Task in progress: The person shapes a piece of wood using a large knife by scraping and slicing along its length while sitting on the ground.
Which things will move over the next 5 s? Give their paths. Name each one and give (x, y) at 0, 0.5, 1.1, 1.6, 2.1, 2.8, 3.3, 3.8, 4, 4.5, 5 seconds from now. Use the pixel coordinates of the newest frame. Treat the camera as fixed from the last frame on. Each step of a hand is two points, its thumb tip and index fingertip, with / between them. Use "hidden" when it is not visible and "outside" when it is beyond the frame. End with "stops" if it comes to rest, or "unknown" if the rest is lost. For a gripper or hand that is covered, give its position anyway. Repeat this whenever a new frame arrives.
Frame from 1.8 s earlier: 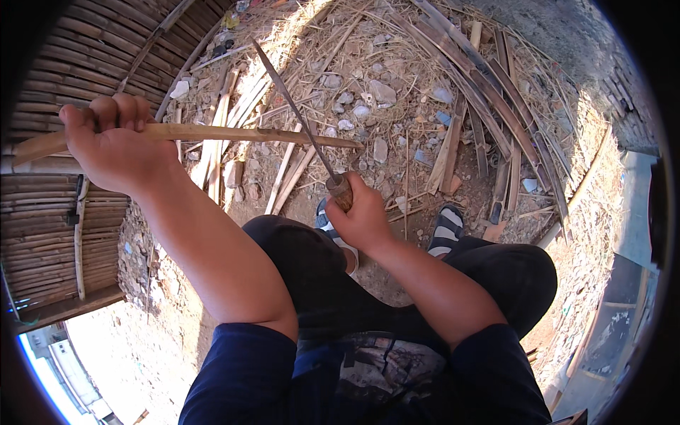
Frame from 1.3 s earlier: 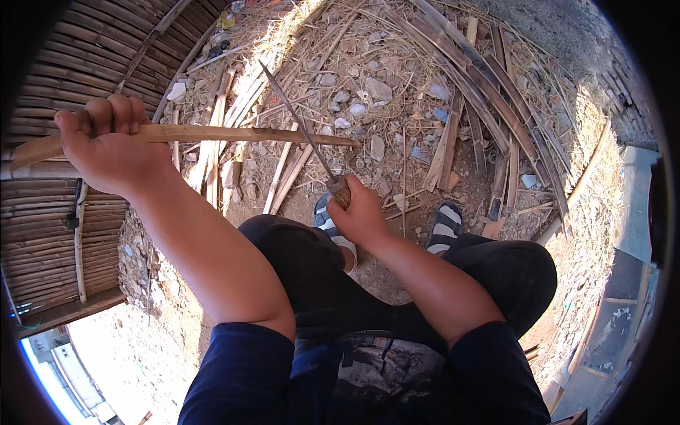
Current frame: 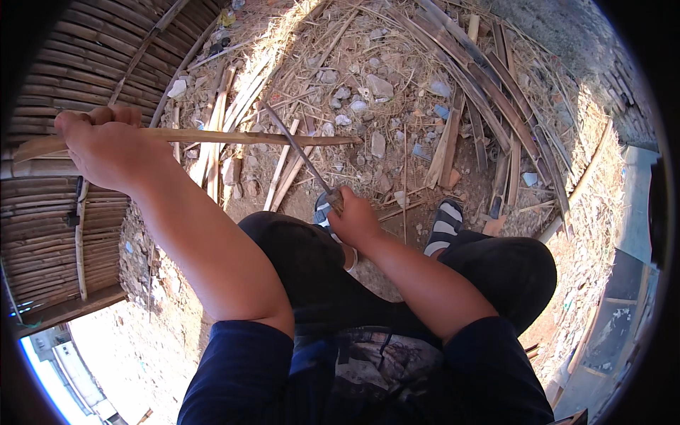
machete with wooden handle: (306, 159) (296, 135) (326, 136) (331, 157) (335, 156) (337, 160) (322, 138) (369, 175) (347, 134) (357, 167) (338, 163)
left hand: (64, 131)/(82, 123) (68, 130)/(74, 122) (65, 131)/(75, 122) (65, 133)/(72, 126) (66, 137)/(78, 129) (66, 141)/(79, 135) (66, 138)/(75, 135) (71, 134)/(84, 128) (66, 133)/(81, 123) (70, 134)/(91, 124) (67, 139)/(89, 128)
right hand: (331, 208)/(339, 188) (328, 203)/(337, 188) (337, 192)/(348, 179) (345, 202)/(353, 188) (350, 202)/(358, 189) (348, 203)/(358, 189) (326, 193)/(337, 186) (368, 209)/(379, 201) (348, 184)/(360, 176) (361, 206)/(371, 196) (346, 206)/(356, 193)

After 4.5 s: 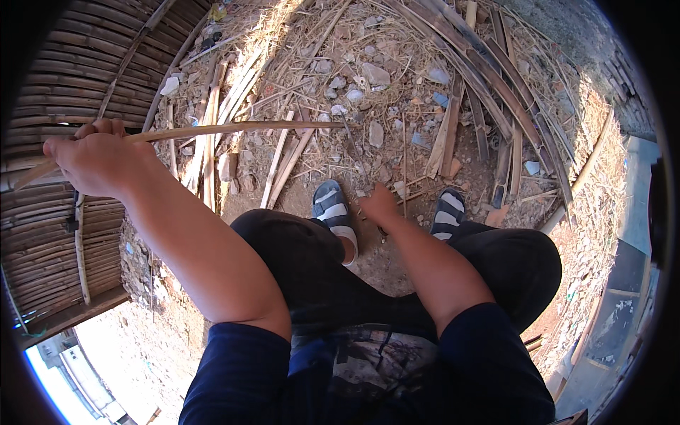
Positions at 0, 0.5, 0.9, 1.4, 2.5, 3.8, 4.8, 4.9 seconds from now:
long bamboo strip: (210, 129) (222, 128) (221, 125) (222, 126) (224, 125) (227, 129) (227, 108) (218, 112)
machete with wooden handle: (359, 159) (340, 155) (325, 139) (321, 131) (328, 145) (413, 115) (385, 118) (378, 112)
left hand: (62, 136)/(83, 124) (60, 142)/(82, 129) (58, 139)/(77, 125) (62, 142)/(81, 130) (68, 138)/(75, 133) (36, 139)/(58, 131) (22, 140)/(79, 88) (13, 175)/(68, 106)
right hand: (363, 199)/(374, 188) (348, 199)/(358, 186) (341, 199)/(353, 181) (340, 191)/(351, 178) (343, 196)/(352, 185) (392, 161)/(401, 158) (375, 171)/(384, 162) (371, 165)/(381, 154)

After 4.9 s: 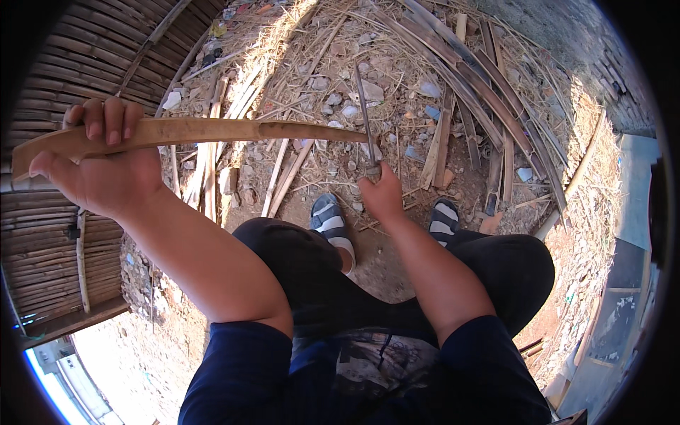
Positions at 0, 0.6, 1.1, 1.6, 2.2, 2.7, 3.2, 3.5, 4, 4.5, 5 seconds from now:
long bamboo strip: (219, 130) (200, 140) (196, 139) (199, 138) (216, 139) (214, 138) (207, 138) (206, 136) (207, 134) (212, 133) (214, 136)
machete with wooden handle: (368, 125) (274, 146) (271, 140) (314, 138) (291, 144) (271, 146) (265, 147) (257, 136) (257, 134) (272, 131) (277, 139)
left hand: (26, 177)/(81, 119) (34, 190)/(97, 142) (45, 169)/(101, 150) (44, 175)/(107, 147) (45, 155)/(94, 150) (47, 141)/(94, 148) (48, 144)/(95, 145) (46, 146)/(95, 145) (42, 147)/(96, 141) (44, 144)/(101, 140) (46, 150)/(94, 143)
right hand: (363, 177)/(372, 166) (309, 206)/(314, 185) (313, 205)/(317, 179) (342, 186)/(349, 164) (322, 195)/(327, 182) (313, 198)/(319, 180) (310, 200)/(316, 182) (309, 194)/(315, 178) (311, 192)/(318, 174) (320, 190)/(326, 166) (321, 190)/(328, 176)

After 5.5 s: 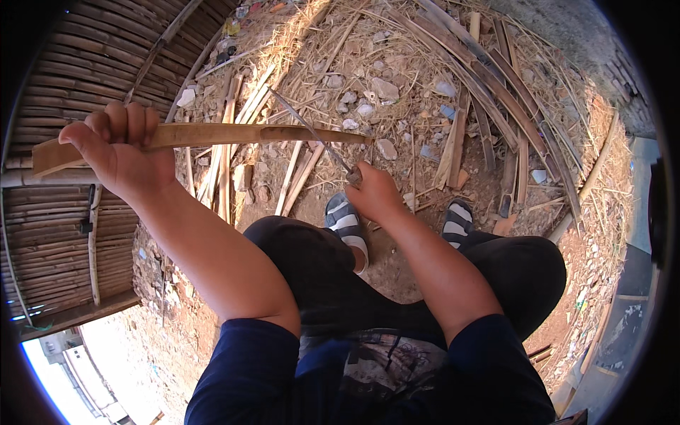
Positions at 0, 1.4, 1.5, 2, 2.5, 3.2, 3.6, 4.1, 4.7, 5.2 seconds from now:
long bamboo strip: (228, 133) (235, 133) (229, 135) (238, 132) (231, 133) (236, 132) (238, 132) (226, 143) (231, 153) (232, 150)
machete with wooden handle: (321, 140) (346, 149) (342, 149) (354, 152) (321, 143) (363, 157) (318, 144) (362, 150) (395, 126) (379, 168)
left hand: (58, 142)/(105, 140) (57, 140)/(106, 139) (59, 137)/(103, 141) (55, 149)/(109, 136) (56, 137)/(108, 132) (53, 129)/(103, 131) (59, 122)/(103, 128) (37, 158)/(75, 169) (49, 158)/(67, 180) (54, 145)/(70, 172)
right hand: (351, 189)/(356, 176) (360, 193)/(367, 184) (363, 193)/(370, 185) (370, 191)/(377, 182) (355, 191)/(363, 179) (375, 198)/(382, 191) (350, 191)/(358, 181) (378, 195)/(386, 190) (412, 177)/(424, 162) (388, 209)/(396, 198)

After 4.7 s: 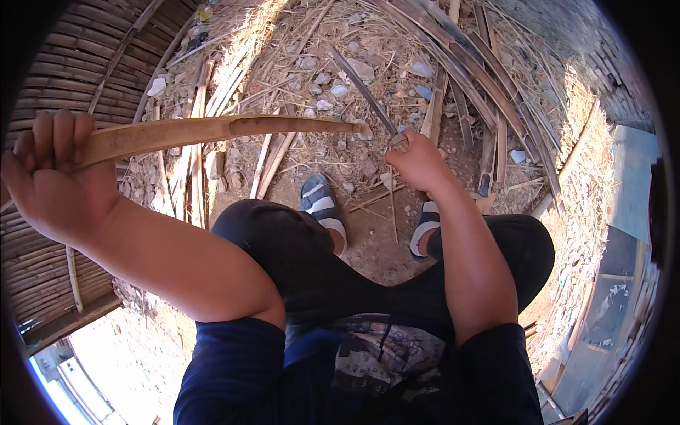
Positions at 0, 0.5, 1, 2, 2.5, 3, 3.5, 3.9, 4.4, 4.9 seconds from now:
long bamboo strip: (200, 130) (202, 127) (199, 129) (175, 91) (288, 130) (376, 100) (454, 123) (472, 113) (369, 61) (337, 119)
machete with wooden handle: (372, 103) (356, 148) (300, 127) (432, 56) (532, 65) (553, 79) (573, 96) (587, 90) (436, 75) (446, 63)
right hand: (391, 154)/(402, 140) (365, 189)/(374, 178) (338, 179)/(346, 166) (402, 76)/(398, 86) (489, 80)/(488, 78) (509, 86)/(502, 87) (519, 90)/(525, 96) (529, 94)/(531, 97) (488, 142)/(500, 118) (488, 122)/(498, 107)

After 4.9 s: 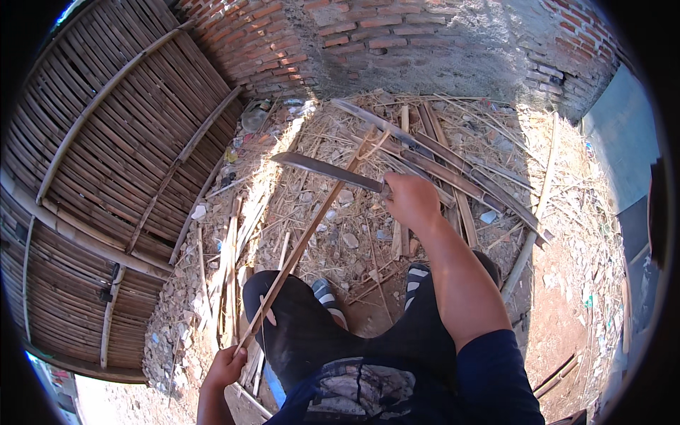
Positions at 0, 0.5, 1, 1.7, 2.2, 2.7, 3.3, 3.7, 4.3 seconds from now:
long bamboo strip: (311, 229) (299, 244) (290, 224) (270, 196) (269, 193) (264, 190) (262, 188) (264, 189) (251, 185)
machete with wooden handle: (347, 177) (415, 136) (382, 144) (365, 165) (361, 170) (357, 173) (355, 176) (352, 177) (348, 182)
left hand: (243, 350)/(244, 362) (237, 359)/(236, 371) (244, 344)/(245, 356) (241, 334)/(242, 346) (238, 332)/(241, 343) (236, 331)/(238, 341) stops
right hand: (389, 200)/(391, 187) (416, 170)/(427, 164) (392, 182)/(404, 174) (388, 205)/(396, 201) (385, 211)/(391, 207) (384, 214)/(389, 210) (383, 218)/(387, 212) stops

